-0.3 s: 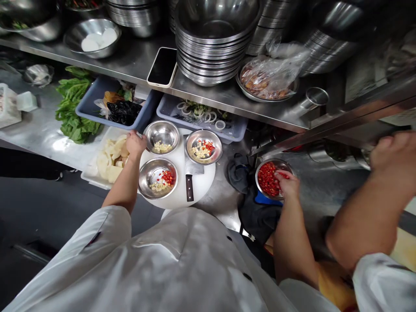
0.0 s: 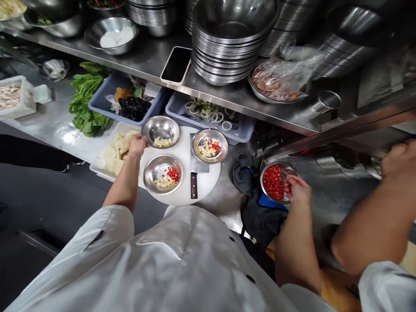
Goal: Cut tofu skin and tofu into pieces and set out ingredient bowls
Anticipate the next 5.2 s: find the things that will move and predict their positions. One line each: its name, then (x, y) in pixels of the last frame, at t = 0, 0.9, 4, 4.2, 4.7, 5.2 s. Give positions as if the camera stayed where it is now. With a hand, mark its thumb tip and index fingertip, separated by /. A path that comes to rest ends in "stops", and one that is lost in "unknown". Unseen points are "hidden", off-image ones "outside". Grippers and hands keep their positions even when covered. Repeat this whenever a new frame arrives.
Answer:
steel bowl of garlic and chili: (161, 133) (219, 190) (235, 205) stops
cleaver with dark handle: (197, 166) (197, 166) (197, 166) (197, 166) (189, 159) (187, 161)
brown tofu skin: hidden hidden hidden hidden (140, 138) (127, 145)
left hand: (151, 137)/(148, 139) (200, 187)/(199, 187) (225, 202)/(226, 196) (229, 213)/(228, 200) (138, 144)/(136, 138) (130, 146)/(134, 142)
right hand: (285, 176)/(288, 176) (229, 179)/(224, 175) (248, 188)/(246, 192) (250, 192)/(253, 189) (184, 184)/(191, 178) (184, 186)/(188, 179)

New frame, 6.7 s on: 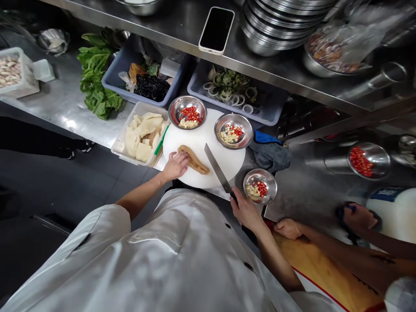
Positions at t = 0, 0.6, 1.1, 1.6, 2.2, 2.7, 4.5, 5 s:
cleaver with dark handle: (218, 170) (193, 161) (192, 158) (243, 204) (231, 187) (230, 183) (230, 181) (233, 179)
brown tofu skin: (193, 159) (193, 160) (194, 160) (200, 163) (195, 156) (195, 155) (197, 154) (197, 152)
left hand: (187, 165)/(192, 160) (182, 161)/(187, 157) (182, 161)/(187, 156) (190, 162)/(201, 157) (196, 157)/(204, 159) (184, 148)/(187, 145) (207, 160)/(209, 160) (197, 162)/(201, 156)
right hand: (231, 198)/(228, 189) (212, 183)/(209, 176) (213, 180)/(209, 177) (265, 241)/(260, 234) (235, 215)/(236, 219) (234, 212)/(235, 215) (234, 208)/(234, 211) (237, 208)/(235, 207)

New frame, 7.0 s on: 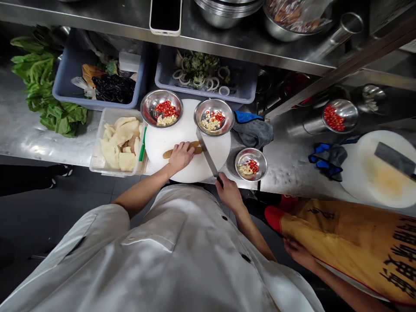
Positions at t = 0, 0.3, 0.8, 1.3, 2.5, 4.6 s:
cleaver with dark handle: (209, 159) (210, 158) (206, 153) (219, 155) (224, 175) (238, 194)
left hand: (194, 154)/(194, 152) (198, 150)/(196, 144) (197, 149)/(198, 147) (203, 146)/(206, 142) (153, 133)/(147, 143) (272, 63)/(248, 65)
right hand: (217, 181)/(215, 177) (219, 182)/(219, 177) (217, 179)/(216, 176) (230, 186)/(229, 178) (228, 200)/(228, 196) (239, 217)/(238, 222)

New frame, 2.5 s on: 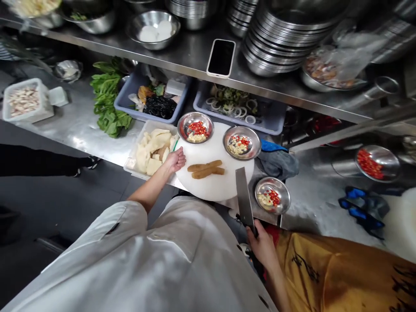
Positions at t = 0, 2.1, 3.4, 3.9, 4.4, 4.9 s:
cleaver with dark handle: (244, 199) (258, 224) (285, 226) (283, 212) (246, 200) (229, 182)
shallow steel bowl: hidden (354, 36) (255, 200) stops
left hand: (184, 146)/(178, 155) (320, 115)/(294, 111) (209, 159)/(212, 161) (237, 181)/(240, 184) (218, 173)/(218, 163) (212, 172)/(211, 167)
right hand: (246, 227)/(246, 223) (256, 250)/(255, 255) (278, 252)/(278, 259) (273, 237)/(269, 240) (250, 231)/(250, 237) (235, 207)/(233, 209)

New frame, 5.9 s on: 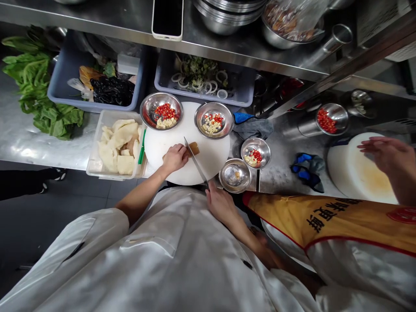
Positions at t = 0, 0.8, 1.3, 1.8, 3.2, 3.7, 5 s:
cleaver with dark handle: (196, 162) (183, 165) (185, 165) (179, 165) (191, 171) (192, 169) (182, 166)
brown tofu skin: (185, 153) (182, 154) (184, 153) (179, 155) (188, 147) (184, 136) (185, 143)
left hand: (186, 156)/(187, 153) (177, 165)/(177, 156) (179, 164)/(179, 156) (168, 168)/(168, 159) (188, 159)/(195, 150) (190, 147)/(192, 137) (169, 157)/(173, 158)
right hand: (208, 192)/(208, 190) (194, 195)/(195, 193) (194, 194)/(195, 192) (188, 196)/(190, 195) (191, 183)/(193, 186) (195, 182)/(196, 185) (197, 187)/(198, 187)

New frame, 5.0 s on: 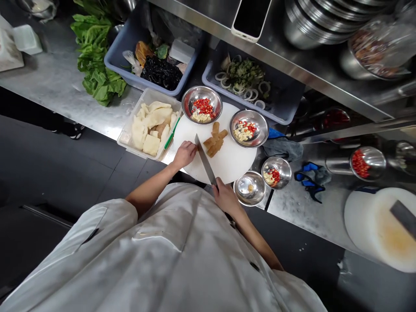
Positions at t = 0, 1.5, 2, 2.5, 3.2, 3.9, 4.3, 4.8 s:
cleaver with dark handle: (206, 162) hidden hidden hidden (261, 185) (236, 175) stops
left hand: (194, 150)/(197, 151) (196, 143)/(198, 142) (192, 148)/(194, 145) (207, 159)/(212, 160) (219, 155)/(220, 145) (243, 122)/(243, 123) outside outside

